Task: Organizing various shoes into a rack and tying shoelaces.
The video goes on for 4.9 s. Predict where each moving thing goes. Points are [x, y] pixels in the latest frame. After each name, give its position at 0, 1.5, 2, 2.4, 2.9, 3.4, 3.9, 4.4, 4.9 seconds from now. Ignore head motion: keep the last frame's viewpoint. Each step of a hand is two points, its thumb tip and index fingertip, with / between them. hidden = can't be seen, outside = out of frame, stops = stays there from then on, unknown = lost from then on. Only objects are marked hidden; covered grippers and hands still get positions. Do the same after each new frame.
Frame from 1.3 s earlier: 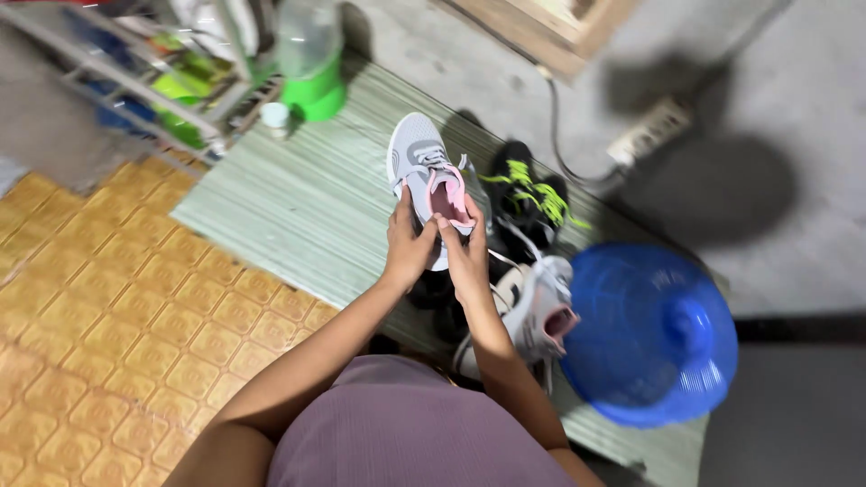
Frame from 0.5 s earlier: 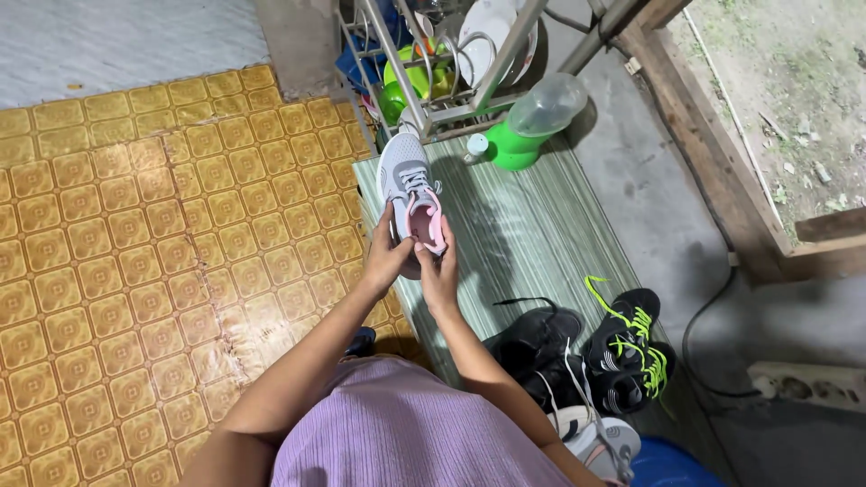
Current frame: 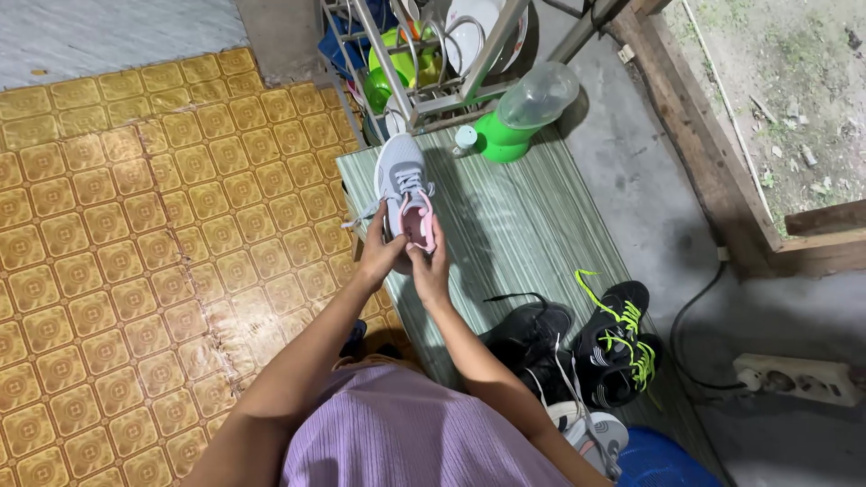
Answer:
grey sneaker with pink lining: [407, 198] [424, 239] stops
grey sneaker with pink lining: [598, 444] [598, 444] [598, 444] [642, 453] [626, 430] [619, 326] [511, 263] [476, 279] [472, 280]
left hand: [405, 237]/[384, 200] [524, 291]/[526, 256] [669, 485]/[684, 453] outside/[695, 473] [662, 484]/[675, 439] [628, 391]/[650, 336] [517, 315]/[513, 253] [483, 319]/[468, 267] [480, 260]/[487, 265]
right hand: [410, 245]/[432, 215] [519, 301]/[559, 281] outside outside outside/[664, 475] [634, 392]/[656, 371] [532, 318]/[544, 284] [497, 323]/[505, 289] [521, 290]/[519, 275]

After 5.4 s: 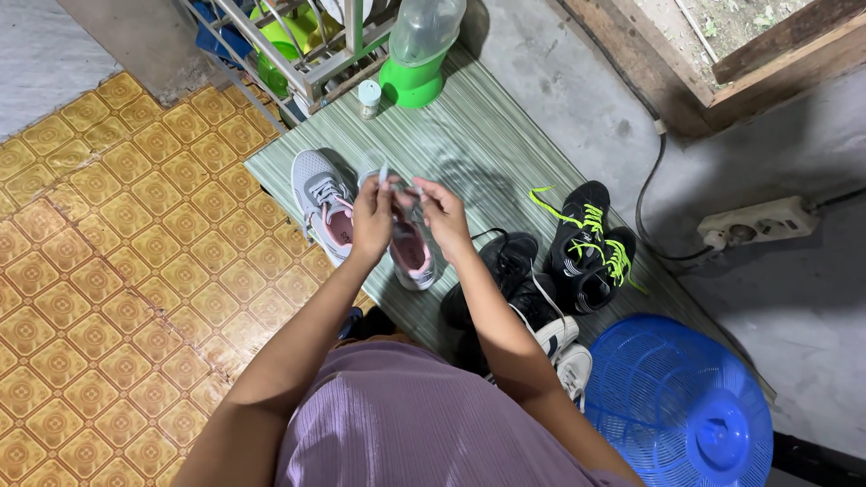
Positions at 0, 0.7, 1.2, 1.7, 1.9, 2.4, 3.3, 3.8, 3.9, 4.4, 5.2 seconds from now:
grey sneaker with pink lining: [403, 233] [404, 233] [400, 235] [393, 229] [394, 227] [394, 225] [387, 231] [385, 234] [385, 234] [383, 234] [388, 244]
left hand: [387, 182]/[398, 181] [401, 193]/[397, 196] [395, 205]/[386, 198] [378, 203]/[376, 196] [363, 215]/[361, 212] [354, 205]/[346, 209] [385, 207]/[390, 199] [387, 204]/[380, 203] stops
right hand: [422, 194]/[414, 178] [414, 178]/[406, 183] [398, 176]/[391, 180] [432, 174]/[425, 174] [435, 190]/[429, 185] [422, 218]/[430, 203] [396, 198]/[391, 187] [391, 201]/[388, 200] [392, 196]/[391, 199] [397, 219]/[393, 215] [398, 210]/[400, 209]

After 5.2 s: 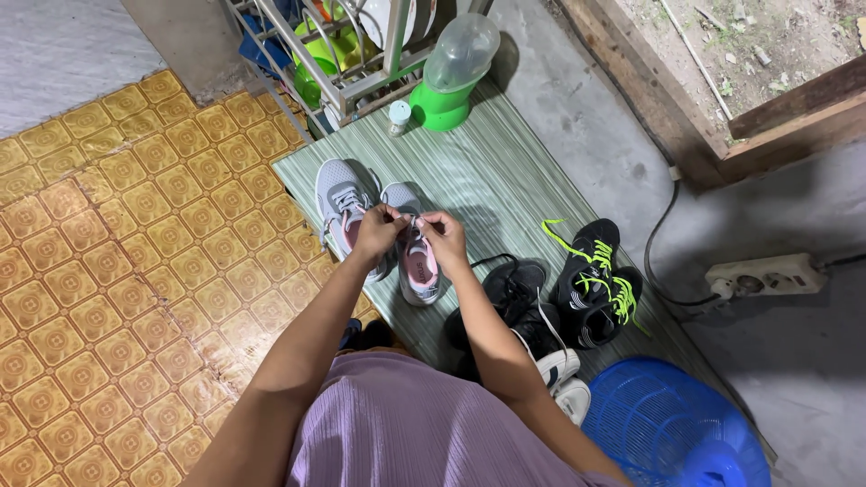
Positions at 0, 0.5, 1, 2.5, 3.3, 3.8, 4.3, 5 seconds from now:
grey sneaker with pink lining: [348, 210] [348, 210] [348, 210] [371, 227] stops
grey sneaker with pink lining: [415, 248] [409, 239] [393, 233] stops
left hand: [409, 215]/[399, 217] [380, 228]/[371, 226] [379, 234]/[371, 226] [376, 201]/[376, 210] [371, 212]/[369, 207] [332, 211]/[331, 220] [369, 243]/[366, 227] [340, 204]/[350, 211]
right hand: [418, 221]/[420, 220] [448, 228]/[449, 230] [443, 221]/[447, 218] [385, 176]/[379, 184] [404, 188]/[399, 188] [420, 204]/[420, 198] [414, 231]/[419, 225] [399, 199]/[393, 195]

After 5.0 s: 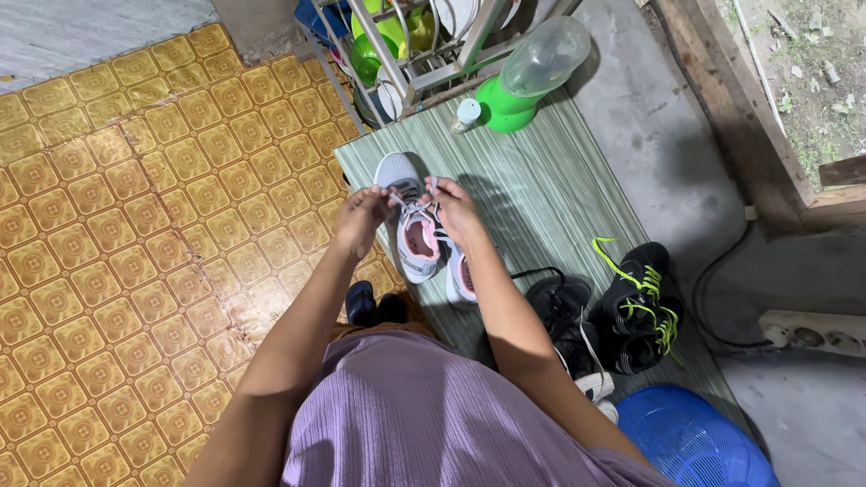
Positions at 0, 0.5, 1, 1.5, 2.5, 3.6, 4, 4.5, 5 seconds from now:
grey sneaker with pink lining: [410, 219] [408, 220] [409, 219] [409, 221] [400, 213] [397, 201] [401, 205] [403, 210] [393, 206]
grey sneaker with pink lining: [460, 257] [460, 257] [460, 257] [460, 257] [460, 257] [460, 257] [463, 227] [463, 217] [450, 218]
left hand: [375, 185]/[384, 193] [408, 195]/[411, 189] [413, 206]/[403, 202] [406, 195]/[397, 195] [372, 207]/[374, 210] [409, 227]/[372, 215] [397, 236]/[372, 213] [396, 236]/[370, 214] [386, 228]/[370, 213]
right hand: [435, 186]/[429, 180] [413, 193]/[410, 187] [410, 185]/[413, 182] [409, 211]/[407, 205] [432, 196]/[436, 195] [472, 226]/[477, 201] [466, 245]/[469, 236] [454, 236]/[466, 223] [441, 239]/[455, 222]

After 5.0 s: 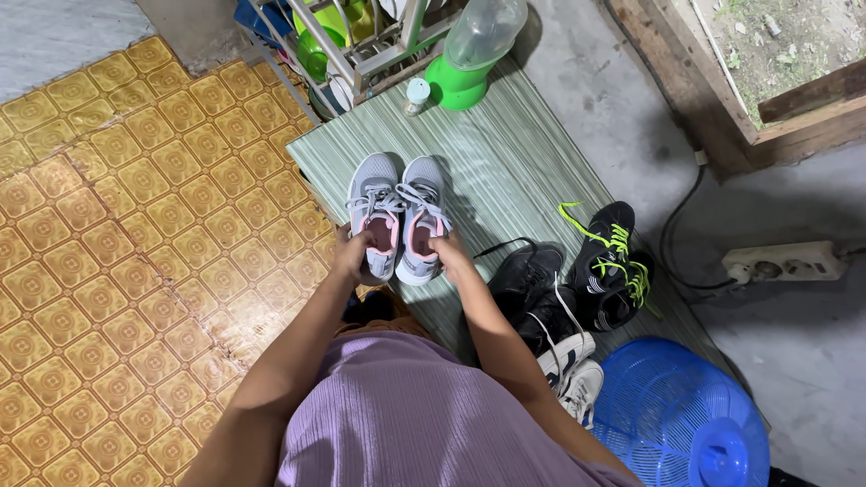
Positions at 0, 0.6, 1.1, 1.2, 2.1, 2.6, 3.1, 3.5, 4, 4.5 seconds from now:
grey sneaker with pink lining: [376, 215] [297, 218] [100, 337] [53, 378] outside outside outside outside hidden hidden
grey sneaker with pink lining: [421, 219] [312, 227] [21, 383] outside outside outside outside hidden hidden hidden
left hand: [372, 238]/[355, 224] [298, 248]/[282, 232] [129, 366]/[101, 355] [88, 404]/[61, 396] outside outside outside outside unknown
right hand: [428, 243]/[441, 224] [367, 240]/[372, 202] [204, 300]/[181, 256] [157, 326]/[126, 282] outside outside outside outside unknown

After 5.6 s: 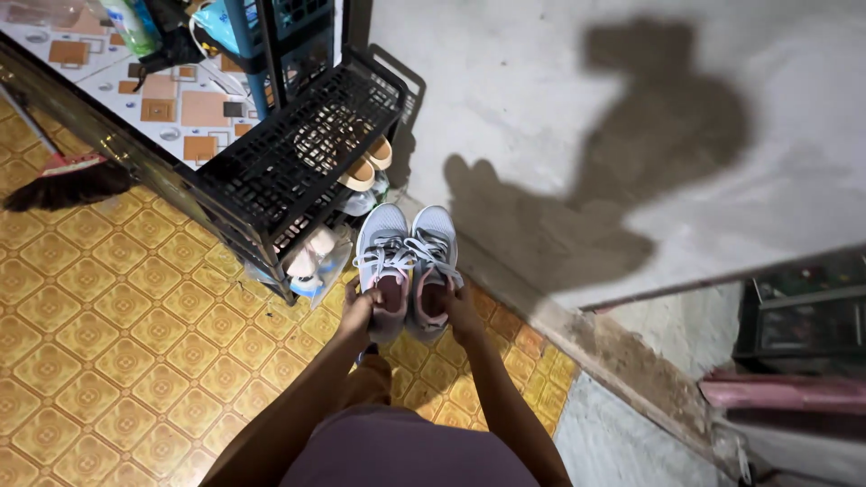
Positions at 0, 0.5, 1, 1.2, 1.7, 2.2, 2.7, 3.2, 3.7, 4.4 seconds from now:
grey sneaker with pink lining: [384, 269] [328, 225] [299, 243] [287, 240] [236, 236] [223, 233] [211, 229] [204, 217] [208, 225] [208, 225]
grey sneaker with pink lining: [432, 269] [371, 218] [330, 213] [314, 213] [260, 210] [245, 210] [236, 208] stops
left hand: [380, 295]/[363, 277] [332, 235]/[311, 233] [312, 242]/[288, 242] [299, 234]/[278, 236] [237, 224]/[213, 227] [214, 217]/[224, 222] [209, 213]/[200, 216] [192, 199]/[185, 196] [213, 214]/[201, 217] [246, 240]/[206, 251]
right hand: [438, 295]/[438, 275] [387, 242]/[381, 244] [351, 215]/[343, 207] [336, 210]/[326, 204] [268, 199]/[258, 193] [247, 197]/[252, 201] [239, 187]/[233, 186] [239, 191]/[230, 185] [241, 184]/[244, 183] [256, 233]/[218, 212]

